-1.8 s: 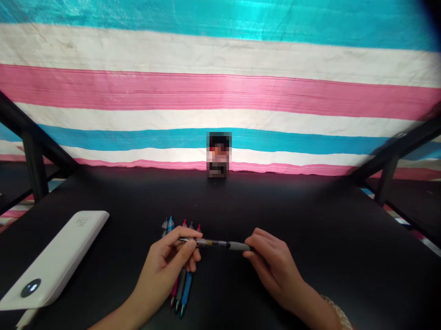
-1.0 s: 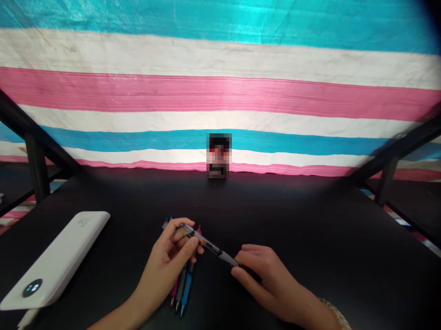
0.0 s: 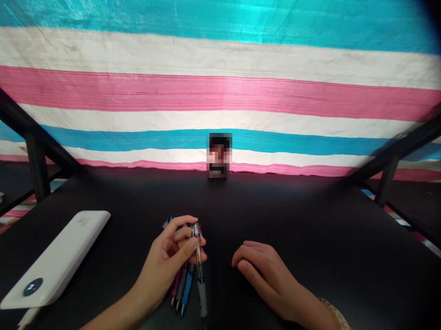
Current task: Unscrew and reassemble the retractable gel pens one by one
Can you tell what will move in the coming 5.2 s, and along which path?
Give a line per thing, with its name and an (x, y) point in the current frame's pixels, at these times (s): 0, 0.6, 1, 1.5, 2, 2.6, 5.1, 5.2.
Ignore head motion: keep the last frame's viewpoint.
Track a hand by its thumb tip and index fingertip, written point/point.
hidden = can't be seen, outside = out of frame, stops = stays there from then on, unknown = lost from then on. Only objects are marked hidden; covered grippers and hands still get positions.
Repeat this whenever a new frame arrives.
gray-grip gel pen: (200, 270) (201, 271) (201, 271) (199, 266) (200, 253) (202, 255) (200, 258) (200, 258)
left hand: (198, 234)/(197, 222) (199, 236)/(197, 227) (199, 236)/(197, 226) (198, 232)/(195, 223) (203, 224)/(200, 215) (213, 232)/(211, 221) unknown
right hand: (237, 259)/(238, 276) (236, 259)/(238, 277) (236, 258)/(238, 276) (235, 257)/(239, 275) (250, 244)/(246, 256) (297, 225)/(282, 234) unknown

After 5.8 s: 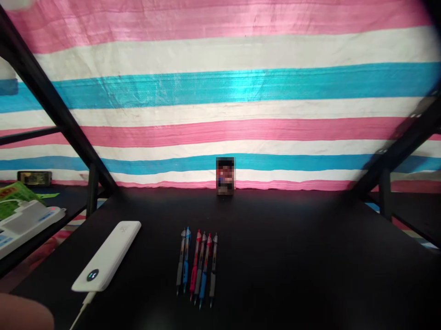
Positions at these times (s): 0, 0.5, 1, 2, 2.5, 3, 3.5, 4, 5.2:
gray-grip gel pen: (214, 268) (214, 268) (246, 266) (249, 244) stops
gray-grip gel pen: (181, 261) (180, 263) (219, 264) (226, 269) (224, 275) (222, 268) (221, 272) (225, 271) (226, 262)
blue gel pen: (186, 259) (186, 259) (225, 260) (232, 252) stops
pink gel pen: (196, 265) (196, 259) (231, 264) (237, 251) stops
gray-grip gel pen: (201, 267) (201, 260) (236, 265) (242, 252) stops
pink gel pen with blue grip: (205, 270) (207, 261) (240, 266) (246, 250) stops

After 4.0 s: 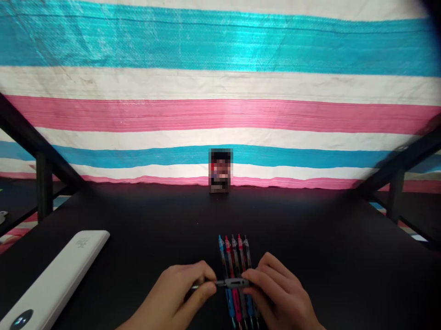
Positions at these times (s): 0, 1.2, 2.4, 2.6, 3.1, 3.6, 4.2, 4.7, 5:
gray-grip gel pen: (216, 284) (218, 273) (218, 273) (220, 271) (224, 267) (222, 276) stops
left hand: (217, 282)/(214, 301) (205, 269)/(207, 269) (201, 264)/(201, 268) (196, 260)/(198, 264) (194, 258)/(196, 263) (202, 266)/(201, 272) stops
right hand: (249, 280)/(241, 282) (249, 263)/(253, 285) (248, 268)/(254, 276) (255, 265)/(261, 272) (266, 257)/(272, 266) (252, 269)/(253, 272) (249, 279)/(246, 266) (253, 275)/(251, 282) (253, 278)/(252, 289)

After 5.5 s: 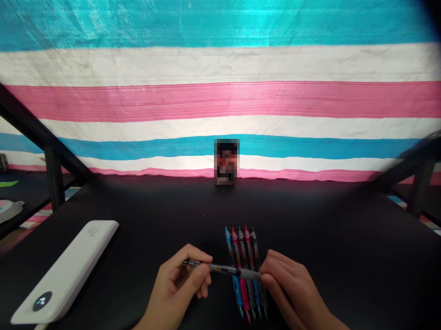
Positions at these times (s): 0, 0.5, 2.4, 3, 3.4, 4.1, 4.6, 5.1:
gray-grip gel pen: (226, 270) (227, 272) (180, 264) (167, 262) stops
blue gel pen: (234, 271) (234, 271) (234, 271) (234, 271) (234, 271) (231, 271) (227, 275) (219, 279)
left hand: (209, 260)/(210, 264) (212, 263)/(213, 269) (190, 230)/(188, 218) (178, 228)/(179, 221) (174, 235)/(176, 226) (229, 281)/(237, 271) (224, 279)/(232, 275) (225, 282)/(223, 275)
right hand: (261, 273)/(264, 294) (261, 280)/(267, 304) (255, 285)/(243, 281) unknown

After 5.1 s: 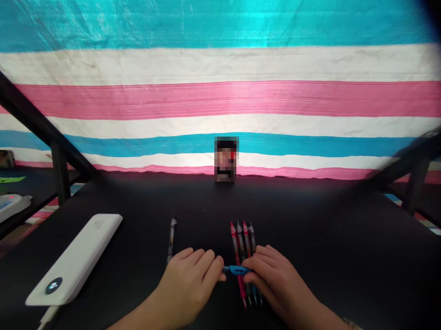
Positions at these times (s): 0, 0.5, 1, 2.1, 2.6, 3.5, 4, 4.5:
blue gel pen: (218, 269) (226, 260) (225, 252) (224, 254) (224, 252) (227, 246) stops
left hand: (224, 270)/(222, 265) (213, 263)/(219, 252) (204, 248)/(209, 248) (202, 248)/(207, 247) (201, 247)/(205, 246) (193, 237)/(197, 241) stops
right hand: (244, 272)/(242, 277) (253, 260)/(249, 264) (253, 255)/(254, 269) (252, 250)/(261, 278) (253, 250)/(251, 263) (265, 249)/(269, 254) (276, 243)/(279, 248) (277, 245)/(281, 249)

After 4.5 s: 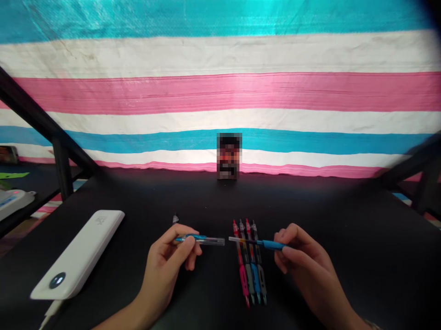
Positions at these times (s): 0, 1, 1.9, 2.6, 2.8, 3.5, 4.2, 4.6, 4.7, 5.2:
blue gel pen: (231, 241) (229, 259) (226, 251) (226, 251) (226, 252) (226, 255) (211, 245) (201, 266) (202, 268) (199, 266)
left hand: (194, 235)/(198, 238) (209, 251)/(211, 255) (206, 244)/(207, 250) (205, 243)/(206, 249) (206, 244)/(206, 252) (209, 244)/(209, 252) (202, 233)/(202, 229) (201, 232)/(198, 213) (202, 233)/(200, 219) (200, 232)/(197, 220)
right hand: (282, 244)/(286, 249) (261, 261)/(263, 273) (260, 259)/(255, 251) (261, 259)/(257, 262) (262, 258)/(258, 260) (260, 262)/(258, 273) (256, 271)/(248, 269) (260, 268)/(251, 266) stops

